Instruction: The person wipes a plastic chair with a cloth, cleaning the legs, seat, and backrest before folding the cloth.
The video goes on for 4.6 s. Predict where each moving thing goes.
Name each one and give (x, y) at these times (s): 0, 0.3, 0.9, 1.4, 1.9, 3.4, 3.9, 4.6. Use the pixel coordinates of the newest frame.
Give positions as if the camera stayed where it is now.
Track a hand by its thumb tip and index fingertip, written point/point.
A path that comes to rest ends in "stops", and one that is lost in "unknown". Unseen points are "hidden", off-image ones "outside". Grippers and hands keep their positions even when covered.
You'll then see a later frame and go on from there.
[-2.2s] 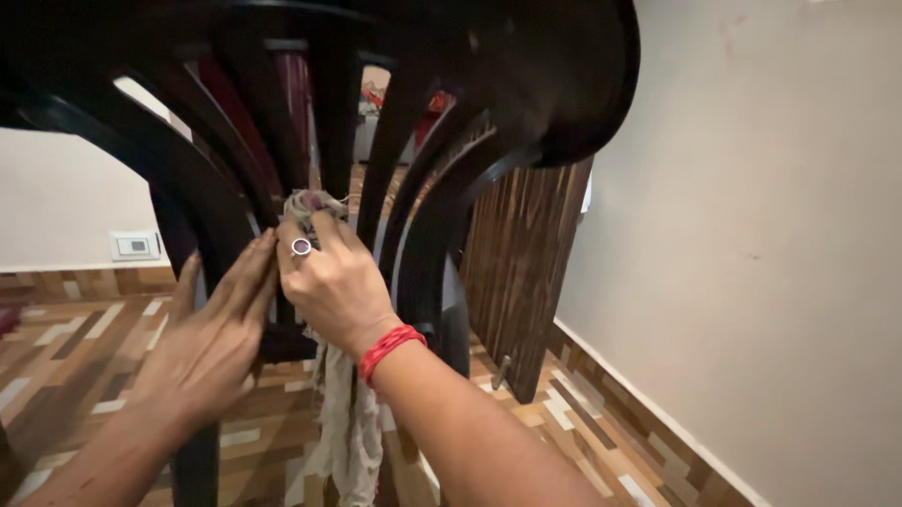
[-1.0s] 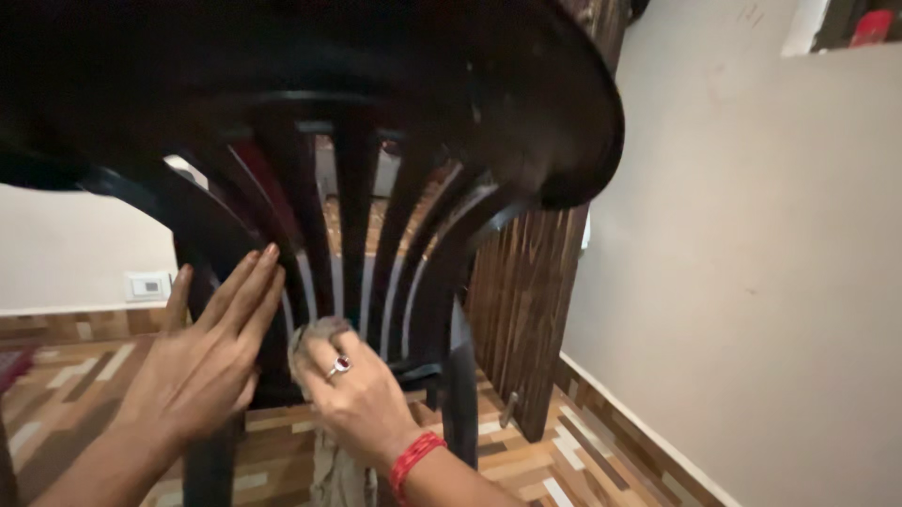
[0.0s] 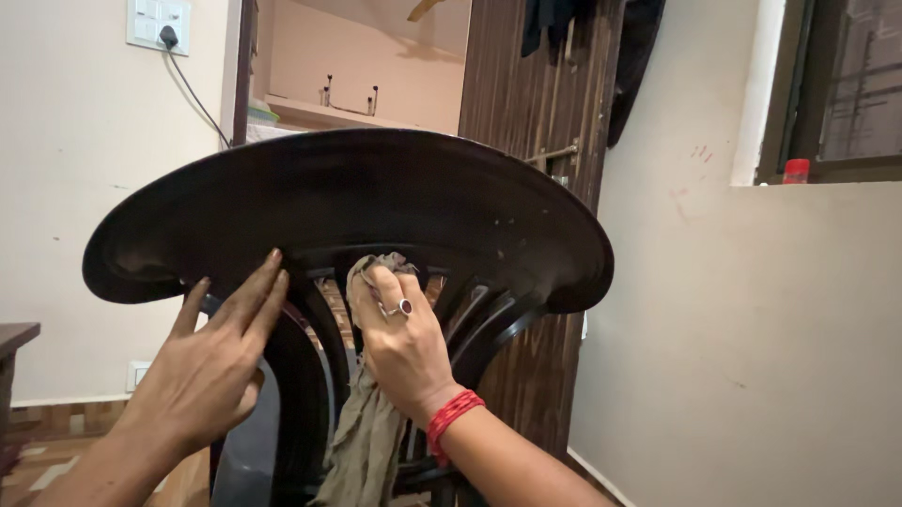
grey-beige cleaning cloth: (366, 401) (354, 412) (327, 416) (353, 473) outside (285, 438) (267, 454) (269, 476)
left hand: (233, 370)/(280, 273) (239, 367)/(281, 270) (232, 370)/(254, 286) (238, 425)/(286, 330) (250, 472)/(298, 381) (226, 392)/(219, 318) (215, 417)/(219, 327) (237, 399)/(212, 322)
right hand: (380, 311)/(362, 274) (331, 307)/(311, 277) (296, 316)/(288, 291) (315, 367)/(311, 346) (321, 419)/(316, 392) (260, 339)/(237, 306) (264, 358)/(247, 326) (244, 363)/(233, 311)

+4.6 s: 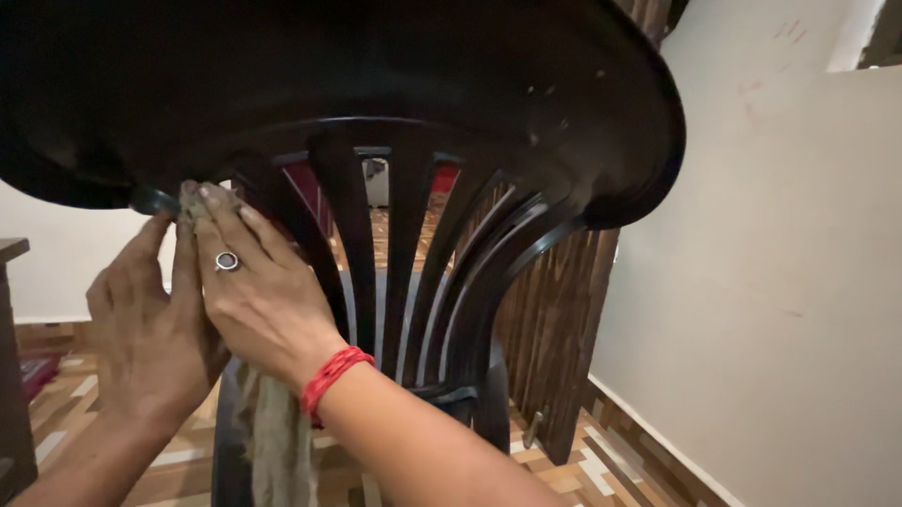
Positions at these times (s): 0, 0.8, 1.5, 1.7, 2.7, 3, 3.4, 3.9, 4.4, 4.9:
grey-beige cleaning cloth: (272, 401) (309, 490) outside outside outside outside outside outside outside (310, 425)
left hand: (232, 317)/(184, 225) (231, 421)/(272, 343) (256, 469)/(275, 429) (267, 465)/(275, 421) (304, 437)/(305, 439) (298, 406)/(298, 417) (265, 405)/(252, 406) (246, 443)/(265, 355) (280, 410)/(270, 367) (276, 410)/(260, 403)
right hand: (227, 274)/(203, 209) (292, 391)/(290, 343) (320, 468)/(306, 445) (342, 477)/(315, 458) (330, 478)/(332, 439) (346, 446)/(341, 447) (344, 469)/(349, 477) outside/(332, 420) (309, 484)/(293, 427) (332, 461)/(308, 415)

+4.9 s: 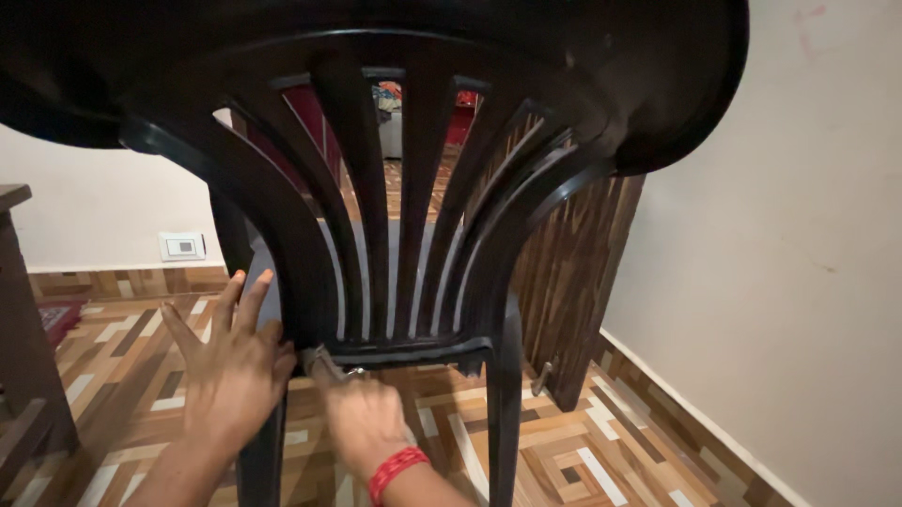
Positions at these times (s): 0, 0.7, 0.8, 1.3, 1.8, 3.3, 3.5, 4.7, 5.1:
grey-beige cleaning cloth: (321, 366) (322, 360) (327, 363) (396, 366) (357, 371) (509, 483) (458, 357) (486, 353) (490, 486)
left hand: (287, 351)/(270, 344) (288, 347)/(277, 334) (287, 347)/(274, 336) (286, 345)/(268, 346) (299, 387)/(351, 343) (381, 372)/(432, 326) (405, 377)/(450, 322) (393, 414)/(435, 351) (421, 450)/(424, 361)
right hand: (344, 400)/(319, 357) (346, 407)/(333, 385) (352, 408)/(331, 373) (432, 409)/(400, 366) (385, 409)/(351, 366) (503, 389)/(487, 370) (459, 391)/(456, 398) (494, 389)/(491, 365) (474, 414)/(471, 413)

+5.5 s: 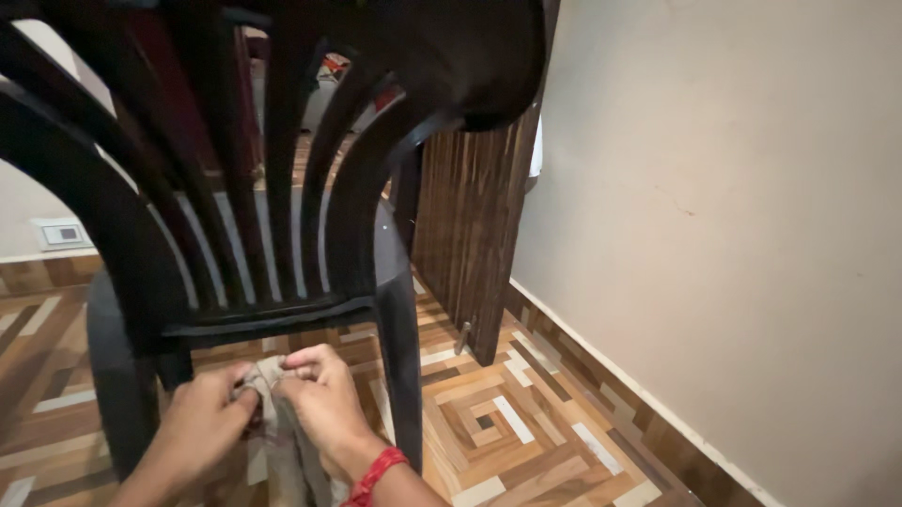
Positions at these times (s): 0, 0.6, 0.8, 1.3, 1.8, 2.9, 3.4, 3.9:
grey-beige cleaning cloth: (282, 430) (297, 415) (310, 415) (297, 414) (303, 394) (189, 386) (242, 482) (340, 469)
black plastic chair: (247, 190) (247, 190) (247, 190) (247, 190) (247, 190) (247, 190) (247, 245) (244, 262)
left hand: (257, 390)/(264, 378) (228, 374)/(213, 346) (208, 370)/(137, 325) (140, 377)/(122, 327) (140, 412)/(143, 378) (96, 471)/(136, 372) (110, 469)/(167, 367) (189, 466)/(201, 365)
right hand: (279, 383)/(284, 367) (317, 362)/(302, 363) (354, 326)/(342, 332) (331, 350)/(350, 325) (321, 347)/(345, 331) (142, 397)/(172, 373) (209, 395)/(215, 370) (319, 394)/(313, 391)

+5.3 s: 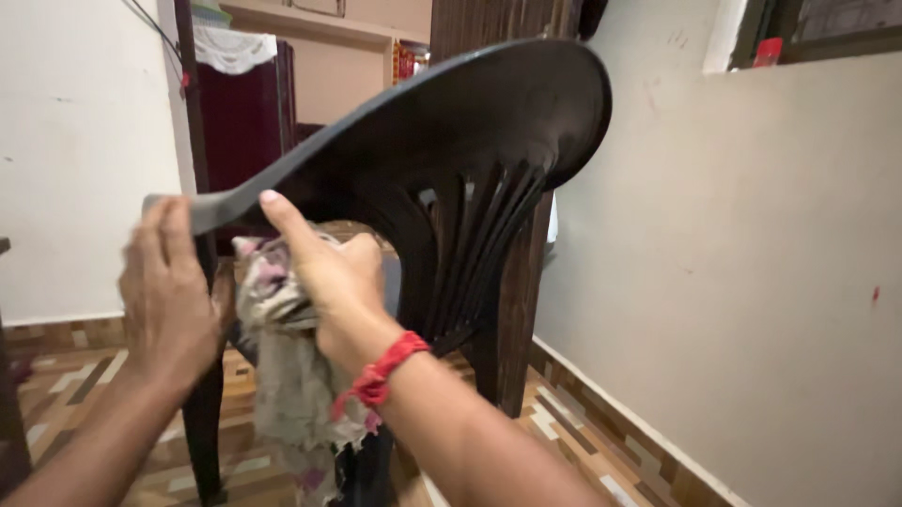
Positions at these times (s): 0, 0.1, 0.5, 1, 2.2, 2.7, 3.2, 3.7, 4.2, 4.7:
grey-beige cleaning cloth: (293, 359) (267, 346) (242, 317) (311, 287) (497, 359) (478, 366) (447, 375) (435, 403) (450, 401) (446, 451)
black plastic chair: (395, 289) (388, 280) (374, 275) (351, 277) (348, 311) stops
left hand: (238, 251)/(177, 193) (209, 244)/(200, 192) (212, 226)/(213, 184) (257, 204)/(262, 195) (480, 320)/(474, 305) (445, 363)/(451, 323) (415, 378)/(419, 355) (431, 378)/(434, 351) (424, 422)/(440, 377) (419, 484)/(444, 443)
right hand: (269, 201)/(278, 234) (255, 177)/(266, 228) (240, 165)/(257, 206) (335, 151)/(339, 189) (512, 340)/(492, 333) (495, 358)/(502, 350) (445, 386)/(457, 363) (438, 439)/(434, 410) (445, 435)/(444, 417) (445, 486)/(441, 467)

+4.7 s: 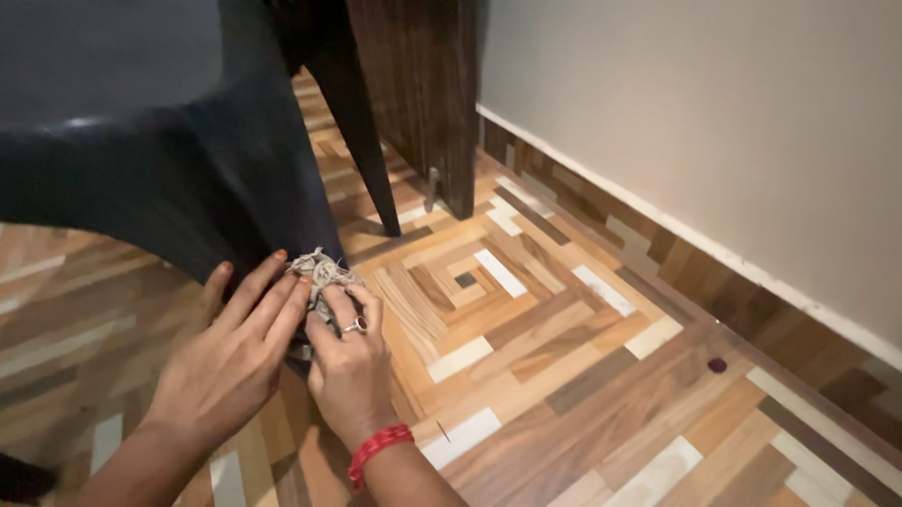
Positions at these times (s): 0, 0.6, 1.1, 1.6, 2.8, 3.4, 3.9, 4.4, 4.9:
grey-beige cleaning cloth: (318, 284) (364, 345) (374, 373) (379, 388) outside hidden hidden hidden hidden
black plastic chair: (155, 99) (155, 99) (155, 99) (155, 99) (155, 99) (155, 99) (155, 99) (61, 24) (155, 34)
left hand: (269, 347)/(307, 274) (319, 404)/(350, 341) (337, 421)/(362, 368) (348, 435)/(367, 386) unknown
right hand: (323, 340)/(309, 313) (360, 400)/(348, 360) (366, 418)/(361, 385) (376, 435)/(373, 402) outside unknown

